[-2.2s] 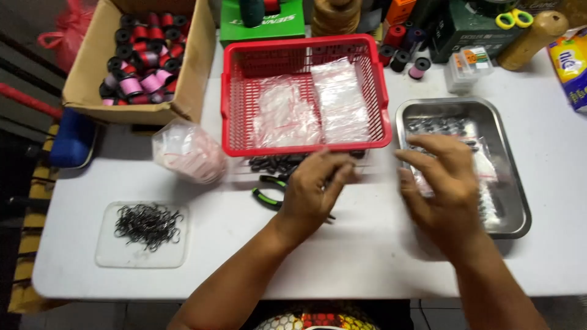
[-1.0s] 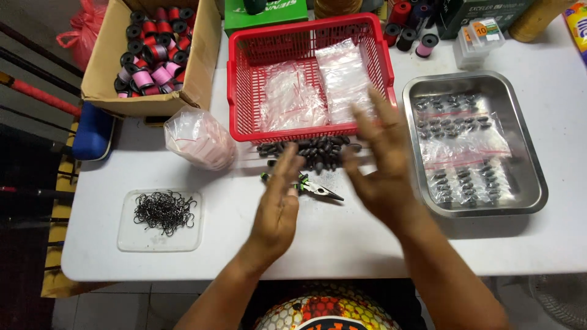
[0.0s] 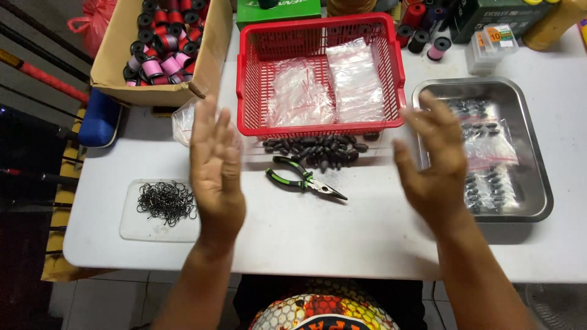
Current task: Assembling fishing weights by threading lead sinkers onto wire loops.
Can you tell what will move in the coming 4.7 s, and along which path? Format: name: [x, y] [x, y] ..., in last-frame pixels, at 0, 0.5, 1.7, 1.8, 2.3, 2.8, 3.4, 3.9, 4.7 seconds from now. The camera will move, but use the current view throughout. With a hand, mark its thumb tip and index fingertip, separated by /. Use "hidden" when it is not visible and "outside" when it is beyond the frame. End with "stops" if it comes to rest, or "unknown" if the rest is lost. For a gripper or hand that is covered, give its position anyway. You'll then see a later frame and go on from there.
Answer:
left hand: [232, 149]/[201, 105] [410, 198]/[397, 172] [418, 178]/[424, 118] [415, 187]/[408, 151] [428, 188]/[427, 141] [426, 192]/[426, 171] [275, 84]/[251, 115] [278, 85]/[285, 52] [294, 112]/[299, 87]
right hand: [397, 139]/[406, 110] [496, 91]/[438, 62] [582, 45]/[464, 42] [538, 47]/[427, 51] [562, 46]/[451, 43] [568, 53]/[452, 45] [455, 56]/[445, 46] [476, 64]/[476, 58] [468, 88]/[451, 57]

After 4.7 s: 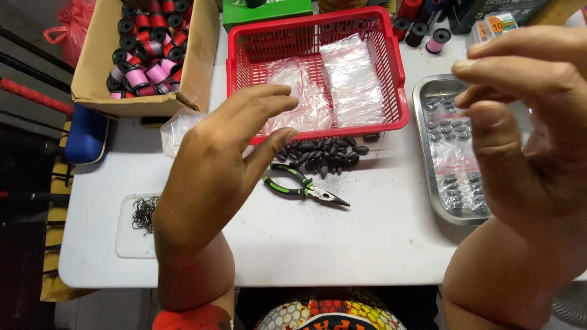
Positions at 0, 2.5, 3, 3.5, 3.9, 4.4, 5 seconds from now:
left hand: [291, 132]/[295, 103] [265, 163]/[268, 157] [263, 161]/[266, 154] [274, 161]/[280, 157] [283, 168]/[287, 165] [292, 173]/[299, 164] [291, 166]/[292, 172]

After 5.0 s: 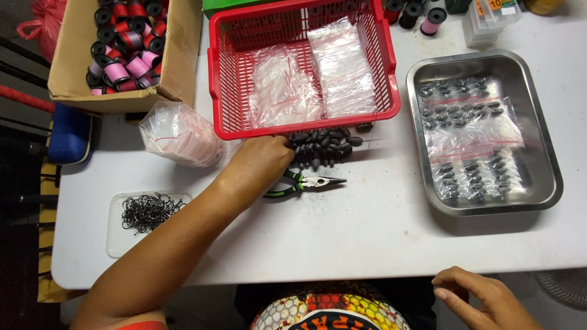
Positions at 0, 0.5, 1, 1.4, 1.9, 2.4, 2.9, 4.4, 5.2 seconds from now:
oval lead sinker: hidden [314, 149] [326, 135] [331, 137] [324, 134] [330, 140] [326, 141] [322, 132] [319, 132]
thin metal wire: hidden hidden hidden [344, 137] [399, 107] [361, 124] hidden [347, 129] hidden
left hand: [279, 159]/[281, 164] [317, 161]/[312, 151] [326, 142]/[329, 116] [331, 142]/[333, 125] [326, 140]/[326, 120] [330, 146]/[322, 136] [326, 144]/[318, 137] [323, 138]/[319, 126] [314, 131]/[321, 126]
right hand: [439, 294]/[435, 289] [435, 271]/[429, 257] [352, 129]/[347, 122] [353, 129]/[348, 125] [421, 101]/[413, 96] [374, 122]/[368, 119] [337, 142]/[331, 137] [366, 129]/[359, 127] [332, 148]/[321, 127]

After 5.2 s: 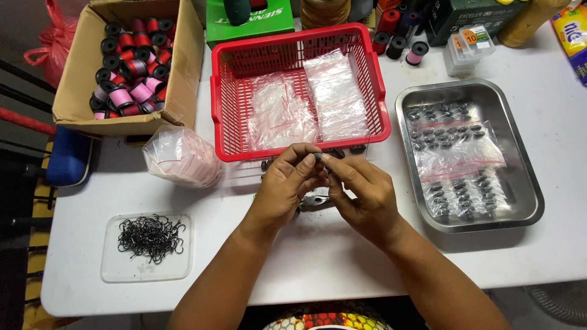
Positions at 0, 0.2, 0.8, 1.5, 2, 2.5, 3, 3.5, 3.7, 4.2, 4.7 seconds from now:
thin metal wire: hidden hidden hidden hidden hidden hidden hidden hidden [359, 138] [353, 146] [348, 150]
left hand: [312, 156]/[318, 151] [314, 157]/[320, 152] [307, 153]/[312, 148] [321, 164]/[319, 154] [323, 162]/[324, 151] [326, 163]/[326, 150] [320, 163]/[319, 153] [325, 168]/[322, 157] stops
right hand: [330, 172]/[320, 153] [331, 172]/[319, 152] [374, 155]/[373, 126] [358, 189]/[345, 192] unknown

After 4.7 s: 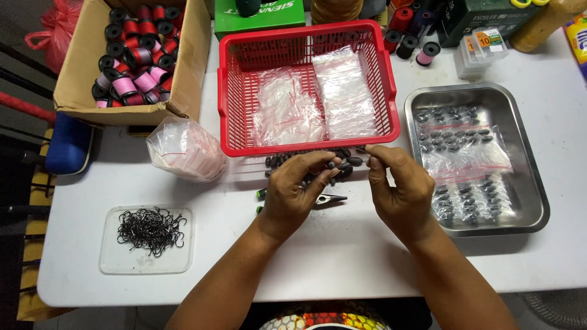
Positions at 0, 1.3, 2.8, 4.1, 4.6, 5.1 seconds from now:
thin metal wire: [360, 151] [475, 118] [529, 114] [560, 107] [394, 156] [349, 165]
left hand: [338, 168]/[337, 154] [335, 167]/[331, 157] [338, 166]/[334, 157] [341, 169]/[339, 158] [339, 173]/[336, 166] [335, 171]/[331, 162]
right hand: [375, 156]/[366, 148] [494, 115]/[489, 113] [547, 115]/[544, 111] outside/[578, 109] [424, 156]/[410, 150] [372, 163]/[359, 162]

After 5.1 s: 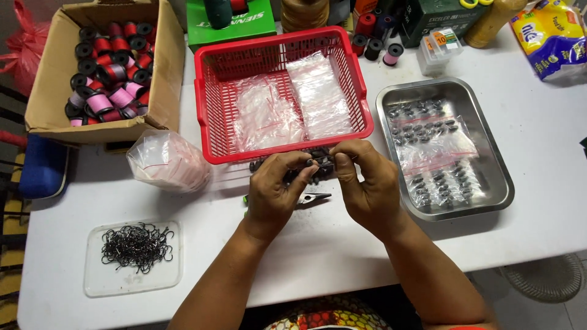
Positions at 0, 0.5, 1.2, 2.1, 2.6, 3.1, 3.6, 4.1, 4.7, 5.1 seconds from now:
thin metal wire: [325, 157] [326, 157] [328, 160] [332, 169] stops
left hand: [313, 166]/[309, 157] [316, 166]/[310, 157] [321, 168]/[319, 158] [327, 172]/[323, 165] [327, 173]/[318, 167] [327, 172]/[318, 167] [326, 169]/[327, 160] [324, 167]/[332, 159] [323, 170]/[323, 156] [327, 170]/[320, 163]
right hand: [345, 153]/[334, 154] [349, 154]/[337, 155] [338, 156]/[329, 154] [334, 170]/[332, 167] [333, 172]/[334, 170] [331, 172]/[332, 171] [332, 169]/[333, 169] [333, 162]/[333, 167] [324, 163]/[326, 170] [333, 165]/[333, 168]

